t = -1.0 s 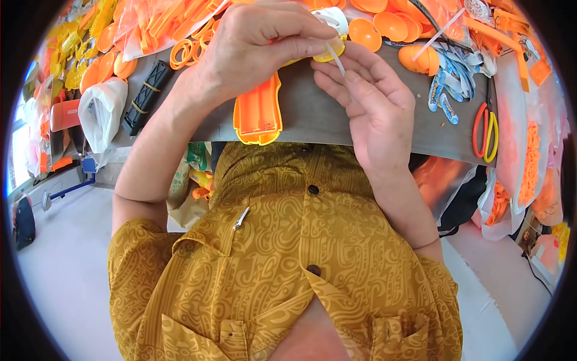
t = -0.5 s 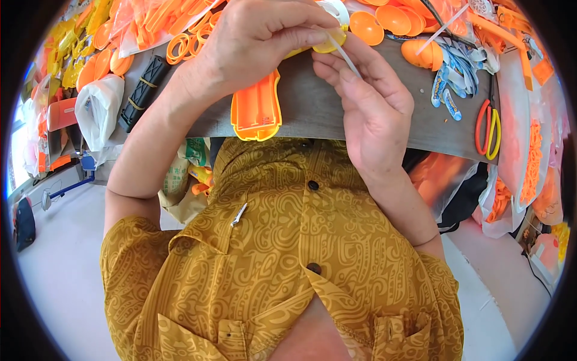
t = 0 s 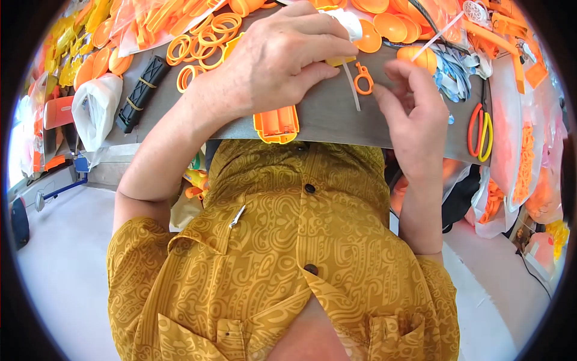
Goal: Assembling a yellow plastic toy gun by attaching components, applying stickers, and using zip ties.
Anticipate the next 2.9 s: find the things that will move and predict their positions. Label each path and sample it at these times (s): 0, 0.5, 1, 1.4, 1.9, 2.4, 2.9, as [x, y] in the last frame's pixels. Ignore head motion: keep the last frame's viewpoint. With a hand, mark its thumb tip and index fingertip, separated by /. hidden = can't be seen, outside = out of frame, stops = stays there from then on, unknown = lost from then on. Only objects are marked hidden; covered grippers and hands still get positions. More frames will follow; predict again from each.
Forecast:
yellow and orange toy gun shell with white mechanism: [281, 72] [280, 56] [280, 56] [284, 65] [288, 62] [284, 57] [299, 61]
orange ring trigger: [363, 81] [389, 97] [312, 102] [316, 79] [317, 84] [312, 79] [328, 81]
left hand: [346, 58]/[368, 52] [313, 96]/[325, 59] [315, 104]/[304, 106] [282, 87]/[286, 46] [279, 93]/[307, 68] [276, 88]/[303, 61] [316, 107]/[324, 70]
right hand: [374, 92]/[383, 68] [390, 118]/[395, 113] [319, 120]/[316, 106] [324, 97]/[323, 84] [328, 98]/[331, 90] [329, 82]/[332, 75] [330, 21]/[346, 13]

